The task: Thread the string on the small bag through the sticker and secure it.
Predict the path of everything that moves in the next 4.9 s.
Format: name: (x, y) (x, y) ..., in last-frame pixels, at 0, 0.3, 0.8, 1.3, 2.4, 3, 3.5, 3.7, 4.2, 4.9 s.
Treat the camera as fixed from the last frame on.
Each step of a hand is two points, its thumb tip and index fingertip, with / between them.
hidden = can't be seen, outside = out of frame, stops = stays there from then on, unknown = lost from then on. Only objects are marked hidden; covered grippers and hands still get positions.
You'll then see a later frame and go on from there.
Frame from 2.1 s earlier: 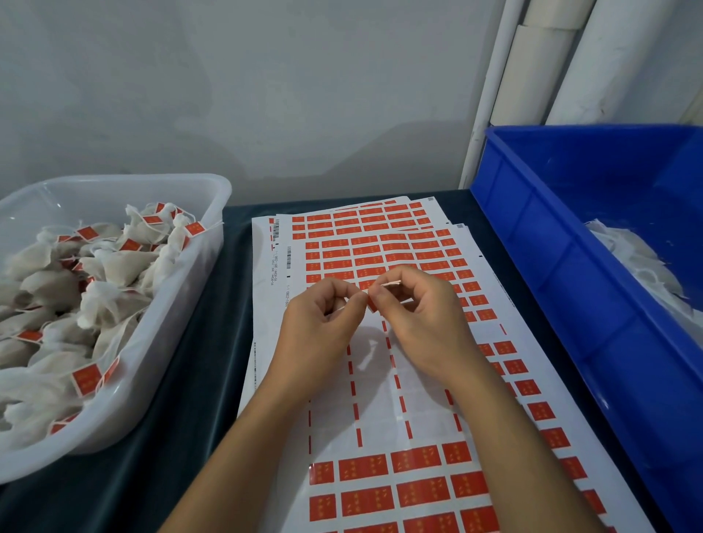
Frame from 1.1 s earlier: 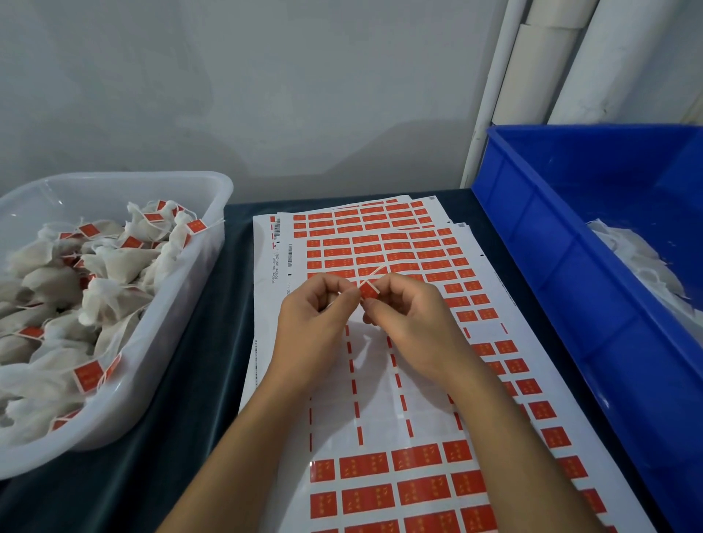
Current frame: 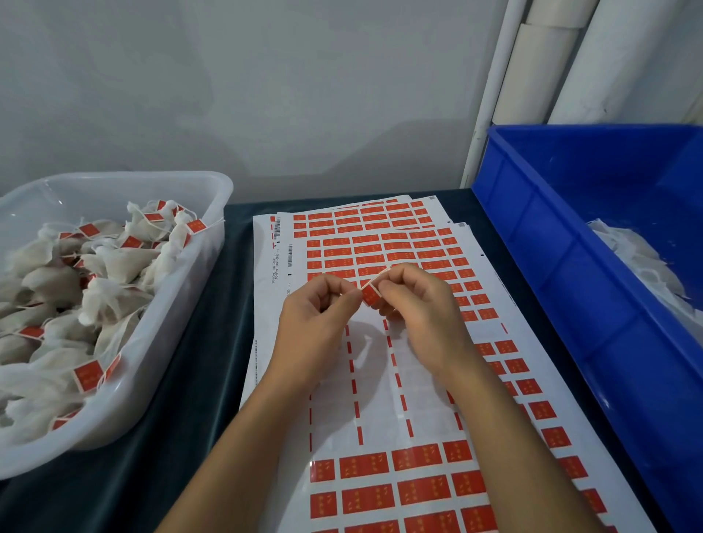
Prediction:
left hand: (354, 289)/(361, 296) (362, 290)/(367, 300) (361, 293)/(368, 304) (363, 292)/(371, 303) (363, 292)/(375, 302) (360, 294)/(369, 304) (354, 288)/(362, 296) stops
right hand: (378, 281)/(370, 286) (370, 286)/(368, 293) (367, 292)/(364, 295) (369, 291)/(368, 299) (373, 286)/(371, 293) (367, 285)/(367, 291) (367, 283)/(366, 289) (370, 287)/(368, 294) (365, 287)/(364, 295) (364, 289)/(363, 294)

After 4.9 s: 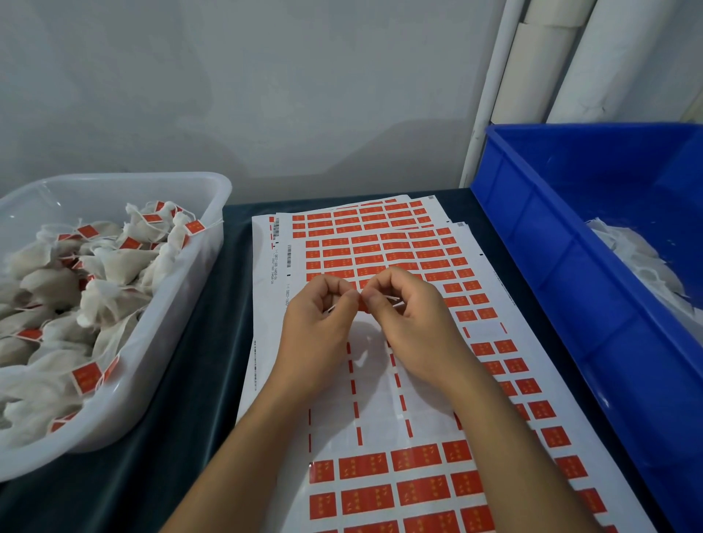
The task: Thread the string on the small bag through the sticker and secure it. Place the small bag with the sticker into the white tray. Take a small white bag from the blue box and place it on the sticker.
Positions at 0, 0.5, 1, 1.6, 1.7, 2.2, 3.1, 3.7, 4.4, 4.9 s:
small white bag with string: hidden hidden (347, 344) (359, 321) (343, 314) (140, 244) (121, 264) (110, 277) stops
red sticker: (362, 302) (365, 301) (380, 280) (356, 294) (340, 288) (140, 207) (114, 249) (97, 275) stops
left hand: (351, 289)/(360, 298) (354, 286)/(360, 293) (359, 288)/(352, 294) (344, 282)/(345, 286) (331, 276)/(331, 282) (124, 200)/(118, 213) (124, 271)/(112, 259) (388, 301)/(381, 270) (436, 315)/(425, 268) (434, 314)/(425, 278)
right hand: (363, 289)/(362, 294) (366, 286)/(364, 290) (383, 267)/(382, 271) (362, 292)/(345, 282) (351, 295)/(336, 267) (319, 326)/(312, 275) (308, 353)/(293, 309) (377, 280)/(372, 287) (511, 181)/(494, 190) (589, 239)/(603, 244)

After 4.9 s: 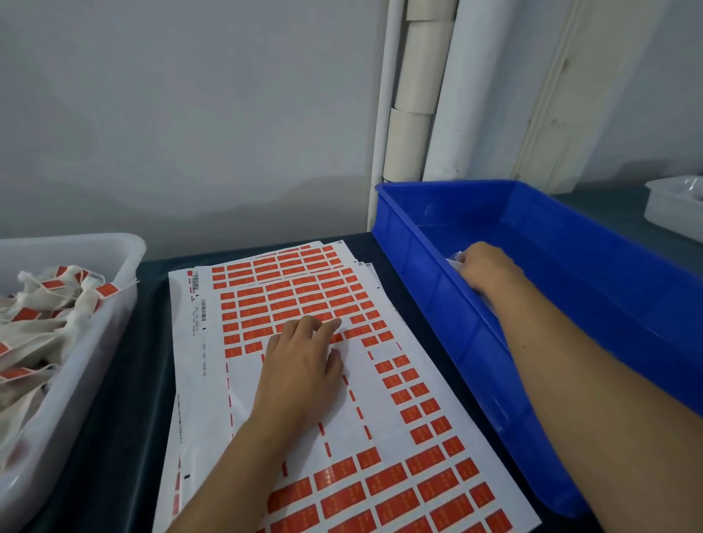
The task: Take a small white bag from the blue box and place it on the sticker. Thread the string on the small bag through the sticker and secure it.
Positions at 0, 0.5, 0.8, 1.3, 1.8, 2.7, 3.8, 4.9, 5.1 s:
small white bag with string: (457, 262) (442, 227) (309, 269) (278, 321) (282, 346) (262, 339) (258, 340) (272, 344) (275, 347)
left hand: (345, 344)/(336, 314) (342, 340)/(335, 311) (294, 298)/(265, 276) (266, 302)/(270, 302) (284, 312)/(292, 315) (270, 322)/(276, 342) (257, 316)/(273, 317) (281, 333)/(285, 340) (284, 337)/(290, 341)
right hand: (452, 270)/(463, 273) (461, 205)/(463, 224) (332, 248)/(326, 253) (298, 306)/(293, 308) (315, 308)/(319, 313) (294, 311)/(297, 282) (288, 320)/(289, 311) (282, 322)/(282, 323) (283, 323)/(284, 322)

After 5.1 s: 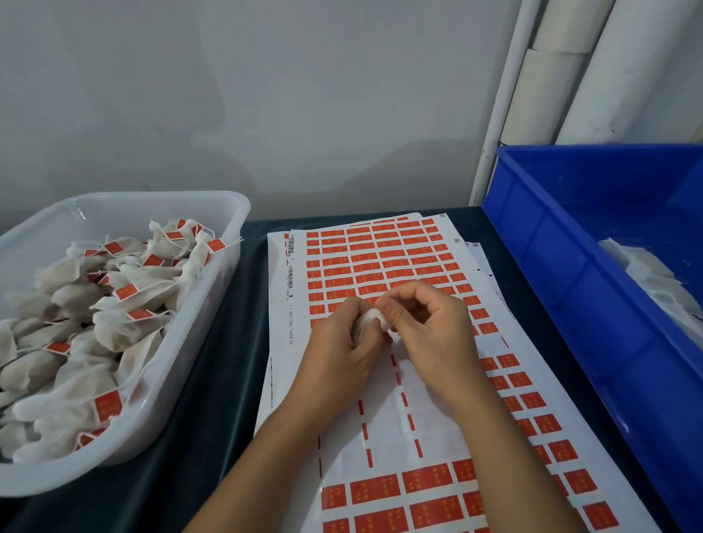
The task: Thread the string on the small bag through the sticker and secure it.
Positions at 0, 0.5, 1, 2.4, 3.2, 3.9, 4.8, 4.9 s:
small white bag with string: (371, 324) (361, 311) (355, 309) (359, 310) (355, 306) (356, 307) (363, 314) (363, 313)
left hand: (381, 314)/(387, 321) (369, 299)/(376, 310) (360, 297)/(368, 303) (369, 299)/(378, 319) (360, 294)/(375, 313) (360, 297)/(375, 315) stops
right hand: (382, 300)/(382, 298) (376, 305)/(371, 302) (369, 313)/(365, 308) (373, 298)/(377, 292) (365, 317)/(370, 298) (366, 318)/(370, 301) (373, 303)/(376, 303) (375, 300)/(376, 302)

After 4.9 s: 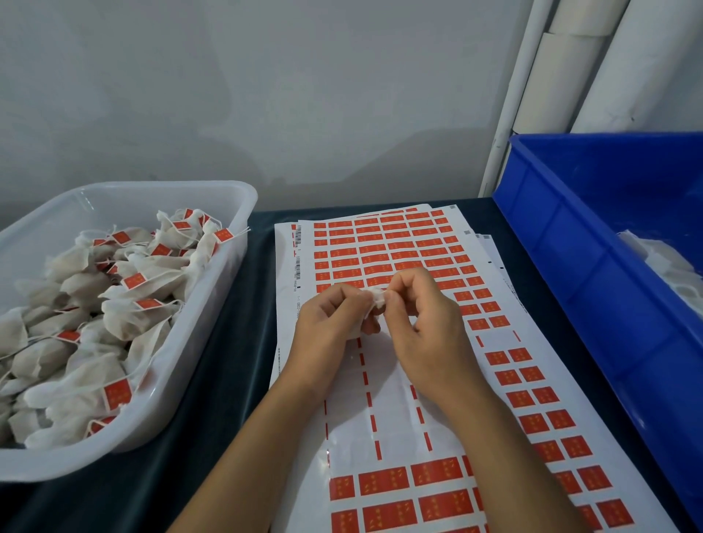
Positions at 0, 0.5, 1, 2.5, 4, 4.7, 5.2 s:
small white bag with string: (372, 304) (381, 308) (381, 308) (367, 345) (354, 332) stops
left hand: (371, 291)/(381, 304) (380, 298)/(397, 301) (384, 299)/(393, 308) (382, 300)/(388, 310) (343, 283)/(357, 282) stops
right hand: (385, 291)/(385, 293) (413, 284)/(417, 281) (417, 280)/(415, 280) (427, 262)/(421, 266) (366, 292)/(392, 274) (381, 283)/(390, 283) (372, 284)/(393, 281)

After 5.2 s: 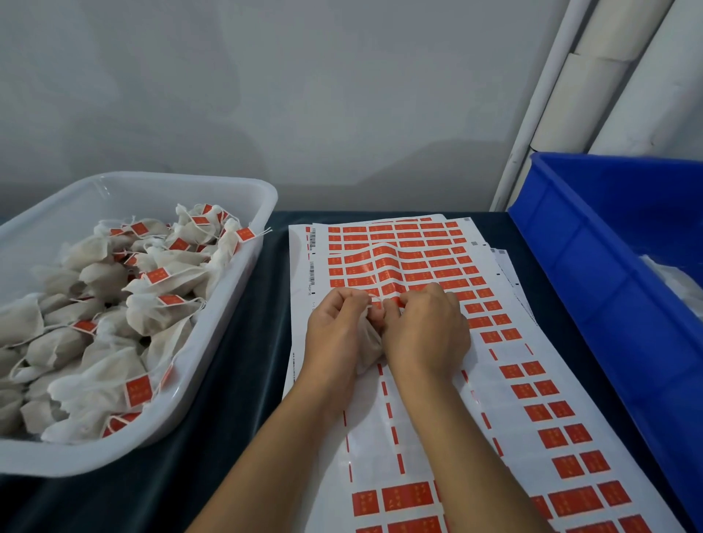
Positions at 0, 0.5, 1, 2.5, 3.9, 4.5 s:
red sticker: hidden hidden hidden (426, 321) (427, 292) (417, 284)
right hand: (388, 292)/(408, 290) (394, 291)/(403, 291) (389, 294)/(400, 288) (432, 281)/(425, 272) (431, 285)/(425, 268) (414, 295)/(419, 287)

